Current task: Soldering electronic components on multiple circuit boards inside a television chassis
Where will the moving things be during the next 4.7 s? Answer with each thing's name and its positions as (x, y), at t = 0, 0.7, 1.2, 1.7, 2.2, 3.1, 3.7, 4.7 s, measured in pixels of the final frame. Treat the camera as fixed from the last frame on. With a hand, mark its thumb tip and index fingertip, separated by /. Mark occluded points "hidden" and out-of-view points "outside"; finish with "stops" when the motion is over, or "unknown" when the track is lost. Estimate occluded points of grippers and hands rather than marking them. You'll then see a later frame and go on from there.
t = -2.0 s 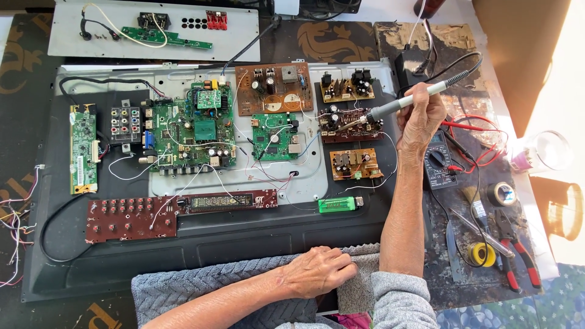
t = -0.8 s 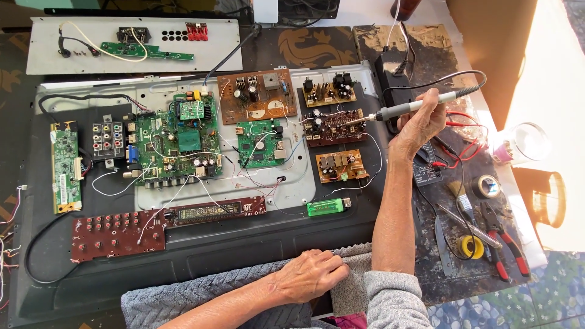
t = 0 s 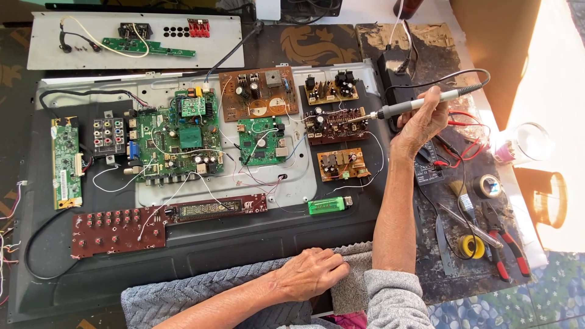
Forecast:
grey and white soldering iron: (411, 104) (414, 106) (416, 106) (424, 109) (427, 110) (428, 108) (373, 99) (342, 115)
right hand: (436, 89)/(421, 103) (439, 91)/(424, 102) (441, 92)/(425, 101) (453, 96)/(436, 108) (456, 97)/(438, 107) (456, 95)/(439, 106) (391, 85)/(386, 95) (355, 106)/(347, 113)

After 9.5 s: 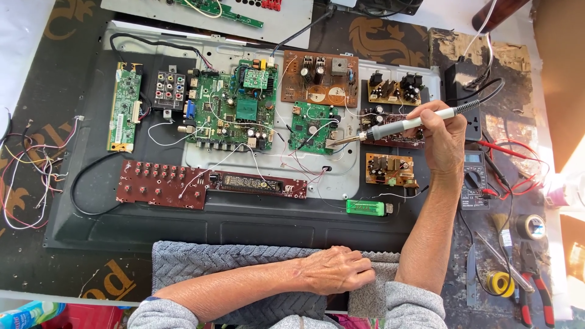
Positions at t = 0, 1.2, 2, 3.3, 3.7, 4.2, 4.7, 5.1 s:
grey and white soldering iron: (404, 125) (413, 118) (403, 118) (384, 126) (375, 127) (377, 125) (383, 120) (382, 121)
right hand: (423, 111)/(408, 122) (435, 104)/(422, 113) (421, 105)/(409, 114) (401, 116)/(390, 119) (390, 121)/(380, 121) (393, 119)/(383, 120) (398, 113)/(389, 116) (397, 112)/(387, 117)

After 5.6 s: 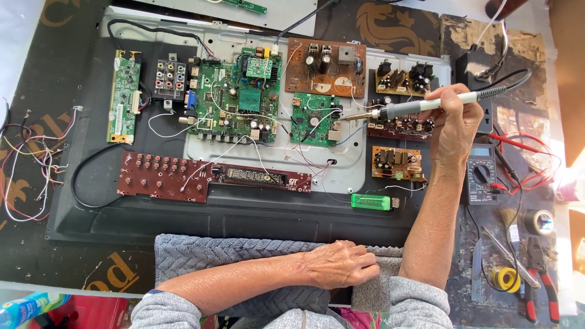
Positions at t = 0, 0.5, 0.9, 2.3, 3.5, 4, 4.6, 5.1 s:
grey and white soldering iron: (420, 106) (456, 102) (494, 107) (484, 98) (498, 102) stops
left hand: (365, 261)/(363, 269) (363, 261)/(366, 268) (365, 267)/(368, 269) (363, 264)/(368, 267) (363, 262)/(367, 267) (364, 264)/(368, 268) (370, 268)/(369, 276) (374, 272)/(374, 281)
right hand: (445, 91)/(429, 103) (488, 89)/(463, 101) (537, 101)/(504, 104) (520, 97)/(490, 93) (536, 106)/(508, 99) (534, 105)/(506, 98) stops

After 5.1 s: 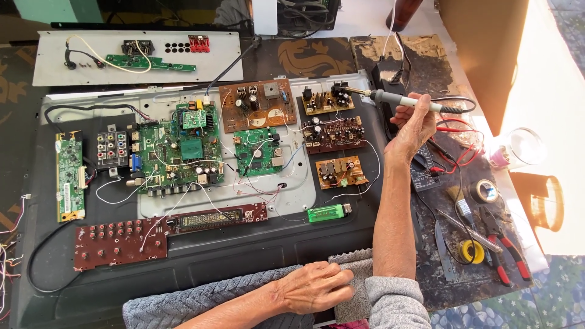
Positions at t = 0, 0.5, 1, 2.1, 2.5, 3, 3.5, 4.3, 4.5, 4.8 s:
grey and white soldering iron: (402, 101) (401, 100) (403, 100) (410, 104) (408, 102) (406, 101) (410, 111) (403, 114) stops
left hand: (340, 281)/(342, 290) (345, 286)/(339, 291) (348, 292)/(335, 289) (336, 279)/(334, 287) stops
right hand: (427, 98)/(409, 96) (426, 97)/(407, 97) (428, 96)/(409, 96) (436, 101)/(417, 101) (434, 100)/(415, 99) (432, 99)/(411, 98) (438, 103)/(417, 109) (429, 99)/(408, 111) stops

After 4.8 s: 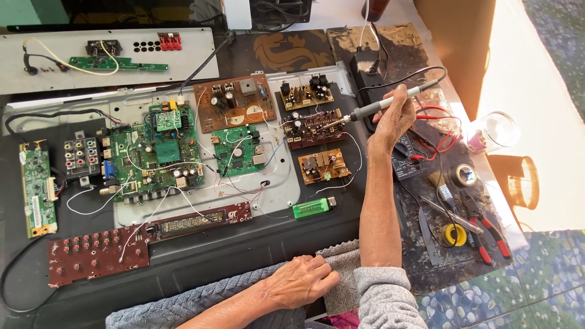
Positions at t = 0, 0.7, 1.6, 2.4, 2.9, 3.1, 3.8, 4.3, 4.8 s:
grey and white soldering iron: (380, 104) (378, 104) (381, 108) (365, 111) (360, 111) (361, 112) (375, 111) (380, 111) (384, 113)
right hand: (403, 87)/(384, 102) (401, 85)/(382, 100) (400, 87)/(385, 103) (380, 84)/(369, 104) (374, 84)/(363, 104) (374, 85)/(365, 105) (392, 85)/(378, 103) (399, 85)/(386, 106) (403, 87)/(389, 105)

